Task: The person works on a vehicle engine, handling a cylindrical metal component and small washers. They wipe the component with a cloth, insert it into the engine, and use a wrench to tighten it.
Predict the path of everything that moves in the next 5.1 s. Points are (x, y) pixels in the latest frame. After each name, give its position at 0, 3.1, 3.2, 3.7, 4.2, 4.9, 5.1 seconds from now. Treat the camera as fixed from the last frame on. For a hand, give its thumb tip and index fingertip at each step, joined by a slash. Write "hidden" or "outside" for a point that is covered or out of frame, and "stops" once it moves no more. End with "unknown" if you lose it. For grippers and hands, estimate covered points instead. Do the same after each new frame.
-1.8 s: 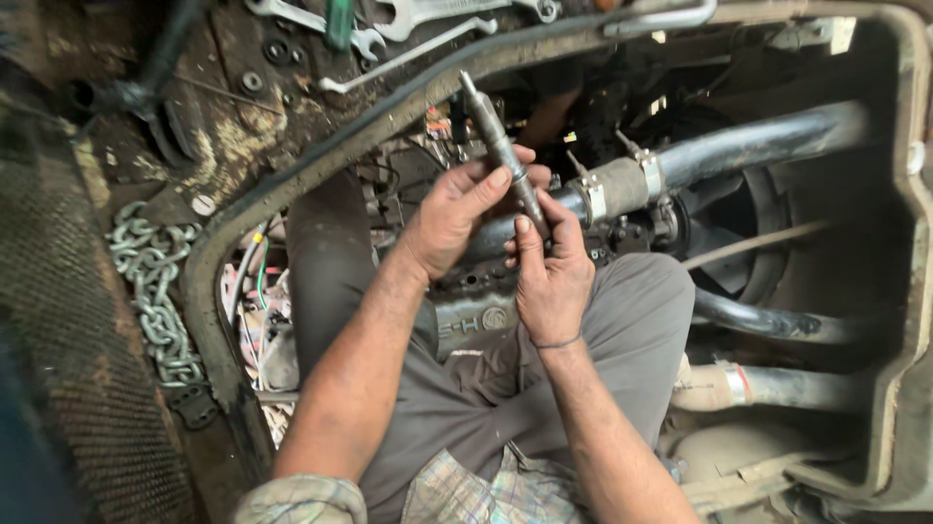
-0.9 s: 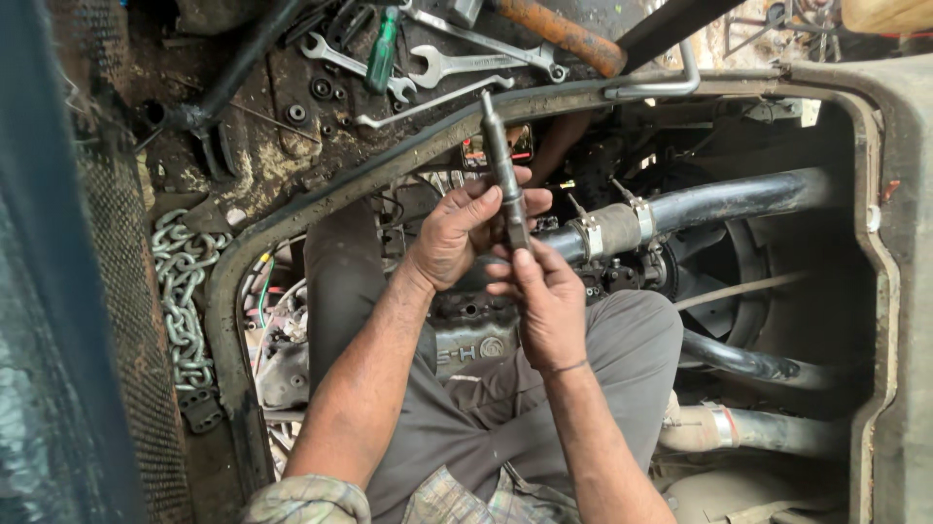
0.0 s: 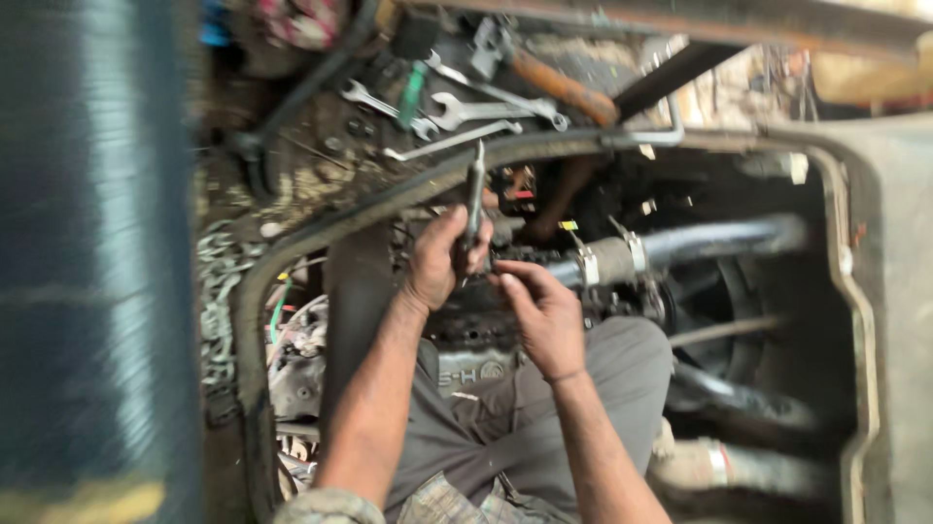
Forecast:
cylindrical metal fuel injector: (474, 211) (450, 252) (452, 252) (584, 492) (567, 478) (579, 473) (588, 494)
left hand: (463, 210)/(495, 201) (429, 258)/(464, 257) (429, 255)/(467, 252) (534, 513)/(606, 475) (517, 509)/(579, 458) (541, 518)/(578, 447) outside/(582, 473)
right hand: (509, 279)/(500, 267) (565, 88)/(597, 55) (556, 128)/(579, 95) outside/(725, 475) outside/(693, 497) outside outside

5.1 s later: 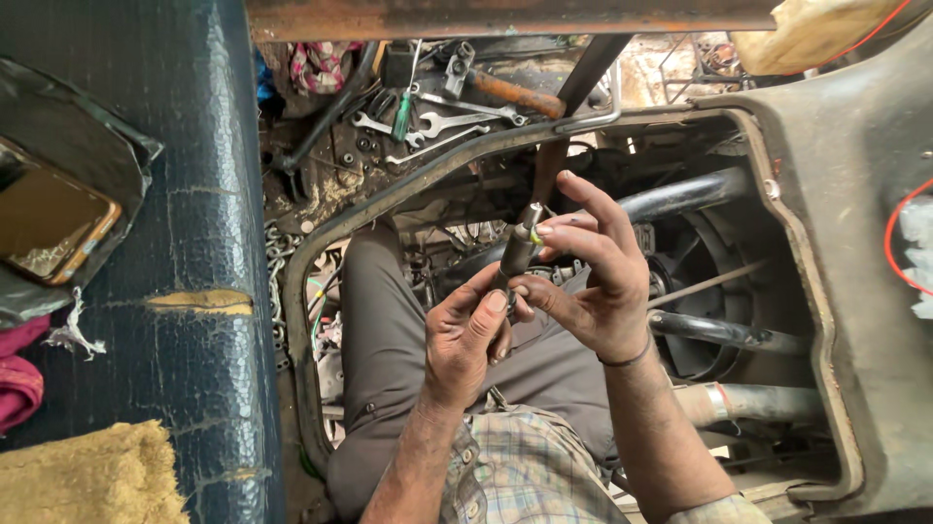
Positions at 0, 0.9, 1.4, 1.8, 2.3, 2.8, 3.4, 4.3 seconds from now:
cylindrical metal fuel injector: (512, 268) (540, 329) (550, 364) (531, 302) (520, 276) (480, 286) (350, 298) (485, 293)
left hand: (496, 298)/(511, 264) (505, 337)/(559, 342) (522, 357)/(568, 409) (502, 312)/(542, 303) (524, 312)/(500, 271) (457, 312)/(481, 275) (343, 322)/(387, 322) (461, 363)/(470, 318)
right hand: (515, 287)/(546, 231) (572, 331)/(584, 193) (586, 379)/(546, 230) (545, 301)/(603, 195) (503, 314)/(602, 229) (571, 314)/(649, 238) (543, 400)/(572, 237) (484, 281)/(503, 164)

